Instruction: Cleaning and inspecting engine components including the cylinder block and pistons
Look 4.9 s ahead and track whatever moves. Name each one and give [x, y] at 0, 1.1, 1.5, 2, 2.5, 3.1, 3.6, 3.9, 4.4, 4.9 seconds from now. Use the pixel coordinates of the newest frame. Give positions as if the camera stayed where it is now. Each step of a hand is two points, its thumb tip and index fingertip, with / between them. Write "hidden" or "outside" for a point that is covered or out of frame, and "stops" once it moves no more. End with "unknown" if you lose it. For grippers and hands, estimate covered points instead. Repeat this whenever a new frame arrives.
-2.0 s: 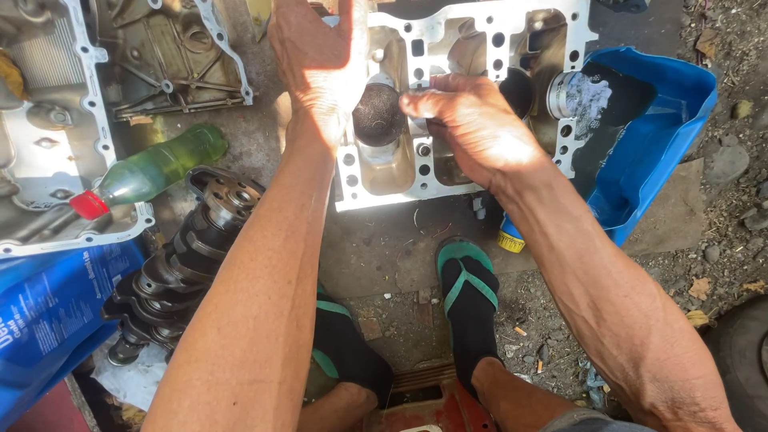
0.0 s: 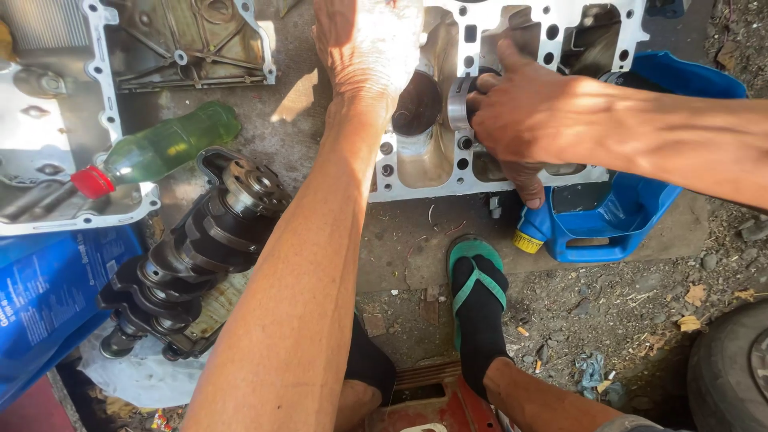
dark sandpaper piece: [462, 102] [462, 96] [471, 108] [705, 88] [652, 151] [678, 186] [613, 133] [676, 157] [654, 151] [638, 152]
curved metal bearing shell: hidden [367, 179] [381, 196] [510, 223] [581, 287] [635, 180] [620, 173] [611, 168] [689, 220] [505, 65]
left hand: outside [387, 172]/[388, 159] [411, 210]/[392, 163] [515, 220]/[527, 202] [584, 280]/[592, 270] [642, 183]/[649, 170] [601, 167]/[588, 185] [607, 181]/[623, 170] [674, 209]/[712, 197] [493, 69]/[504, 39]
right hand: [536, 208]/[507, 146] [514, 219]/[494, 130] [525, 218]/[506, 156] [725, 79]/[748, 75] [669, 150]/[677, 134] [661, 191]/[672, 156] [609, 141]/[612, 123] [687, 162]/[678, 144] [678, 145]/[682, 130] [645, 151]/[643, 131]

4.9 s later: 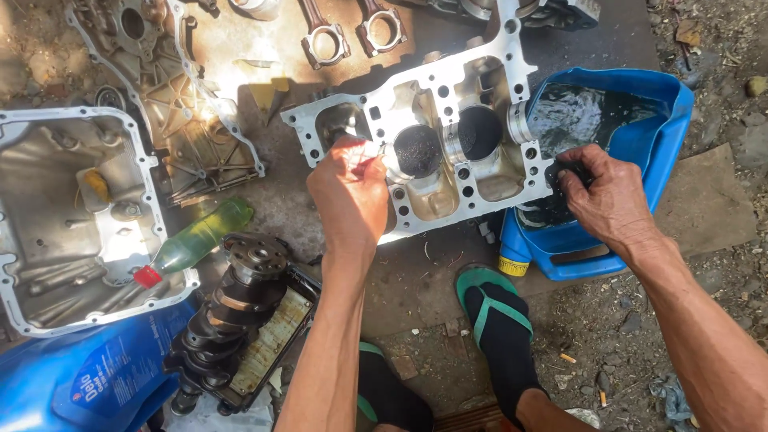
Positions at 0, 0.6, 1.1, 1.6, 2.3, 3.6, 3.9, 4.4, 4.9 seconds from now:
dark sandpaper piece: [564, 178] [606, 159] hidden hidden hidden [467, 226] [460, 213] [480, 228] [505, 247]
curved metal bearing shell: [382, 156] [381, 160] [382, 163] [388, 172] [389, 161] [393, 166] [404, 161] [401, 162] [398, 163]
left hand: [376, 160]/[371, 142] [376, 157]/[372, 153] [376, 151]/[375, 146] [381, 148]/[376, 146] [400, 171]/[388, 193] [383, 170]/[386, 175] [392, 162]/[389, 158] [374, 152]/[374, 155] [306, 187]/[316, 176]
right hand: [569, 176]/[563, 159] [565, 152]/[576, 146] [392, 179]/[391, 192] [389, 178]/[392, 193] [453, 173]/[448, 163] [408, 171]/[409, 187] [401, 169]/[401, 182] [390, 177]/[396, 180] [437, 186]/[427, 179]

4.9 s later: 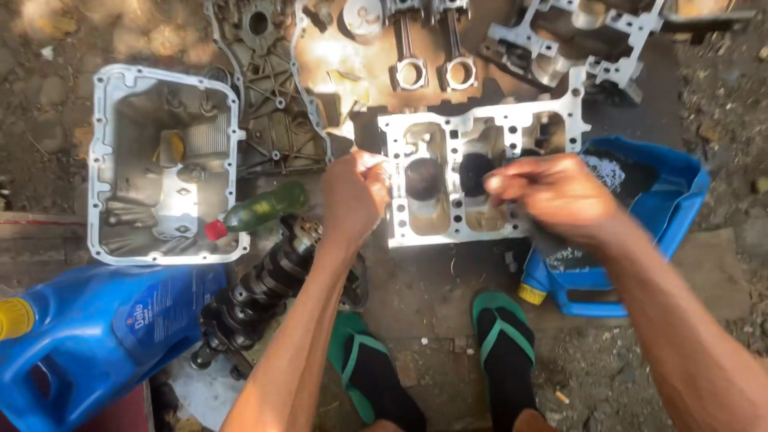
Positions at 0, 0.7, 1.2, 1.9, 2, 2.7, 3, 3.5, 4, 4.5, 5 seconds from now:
dark sandpaper piece: [554, 244] [597, 248] [592, 255] [591, 248] [581, 242] [586, 225] [602, 209] [598, 202] [583, 212] [596, 210] [616, 215]
curved metal bearing shell: [397, 180] [397, 180] [397, 180] [385, 179] [385, 179] [397, 168] [446, 169] [614, 280] hidden hidden hidden
left hand: [386, 173]/[393, 167] [394, 178]/[393, 183] [389, 184]/[391, 183] [382, 182]/[389, 174] [381, 180]/[388, 175] [401, 186]/[403, 180] [445, 199]/[455, 181] [608, 291]/[609, 293] [592, 241]/[597, 250] [583, 218]/[589, 250] [629, 222]/[637, 240]
right hand: [502, 185]/[493, 180] [586, 203]/[586, 224] [578, 209]/[581, 226] [594, 199]/[584, 213] [593, 196]/[583, 209] [588, 211]/[586, 202] [598, 211]/[602, 197] [590, 215]/[601, 199] [591, 211]/[593, 196] [586, 219]/[584, 208] [613, 207]/[606, 214]

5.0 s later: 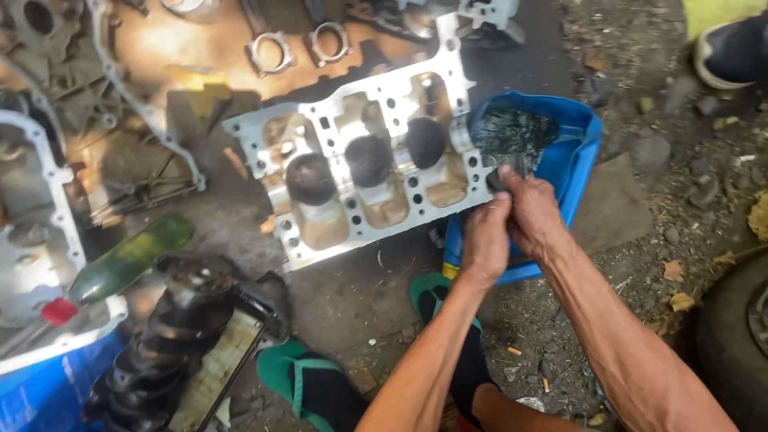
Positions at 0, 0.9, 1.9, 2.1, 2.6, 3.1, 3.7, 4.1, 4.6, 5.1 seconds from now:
dark sandpaper piece: [504, 178] hidden hidden [479, 177] [494, 147] [524, 189] [494, 179] stops
curved metal bearing shell: hidden [497, 211] hidden hidden hidden hidden hidden hidden hidden [469, 218]
left hand: [510, 190]/[525, 204] [498, 222]/[506, 209] [466, 205]/[474, 207] [470, 199]/[481, 205] [472, 202]/[476, 220] [496, 203]/[500, 209] [482, 212]/[487, 211] [483, 221]/[487, 217] [469, 218]/[478, 225] [469, 226]/[475, 227]
right hand: [500, 169]/[495, 178] [496, 156]/[500, 147] [473, 182]/[471, 177] [473, 196]/[482, 198] [493, 147]/[496, 141] [507, 192]/[509, 191] [495, 181]/[495, 184] [488, 198]/[483, 195] [486, 188]/[488, 190] [484, 193]/[485, 195]

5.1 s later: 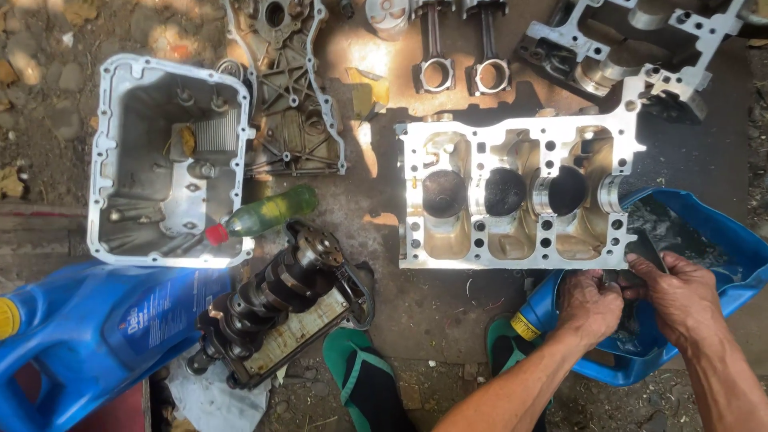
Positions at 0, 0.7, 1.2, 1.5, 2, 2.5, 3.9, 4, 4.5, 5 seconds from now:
dark sandpaper piece: [644, 252] [647, 262] [642, 266] [639, 269] [649, 229] [733, 263] [431, 167] [436, 164] [452, 120] [478, 123]
curved metal bearing shell: [610, 280] [608, 275] hidden hidden hidden [630, 305] hidden hidden hidden hidden
left hand: [607, 287]/[613, 291] [611, 282]/[613, 292] [621, 301]/[594, 287] [600, 273]/[616, 287] [602, 295]/[593, 284] [647, 326]/[626, 297] [402, 186]/[422, 204] [405, 187]/[421, 205] [424, 185]/[433, 206] [458, 193]/[424, 186]
right hand: [634, 261]/[634, 264] [639, 271]/[656, 268] [639, 274]/[636, 263] [616, 279]/[629, 262] [652, 237]/[661, 252] [755, 273]/[766, 263] [432, 178]/[443, 183] [431, 184]/[444, 182] [457, 111]/[462, 103] [503, 121]/[497, 103]

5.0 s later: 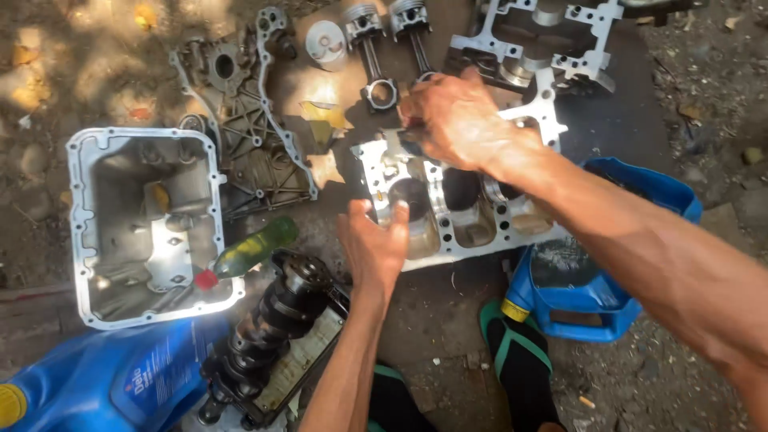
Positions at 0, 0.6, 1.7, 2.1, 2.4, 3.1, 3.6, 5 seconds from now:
dark sandpaper piece: [402, 142] [348, 122] [387, 146] [384, 153] [389, 155] [386, 159] [393, 156] [381, 137]
left hand: [402, 206]/[373, 206] [389, 203]/[371, 201] [385, 207]/[370, 200] [385, 202]/[368, 197] [384, 207]/[368, 202] stops
right hand: [423, 136]/[413, 122] [388, 148]/[371, 126] [404, 134]/[408, 100] [396, 135]/[386, 94] [413, 151]/[412, 101] [406, 143]/[388, 86] [412, 172]/[394, 85] [383, 152]/[387, 126]

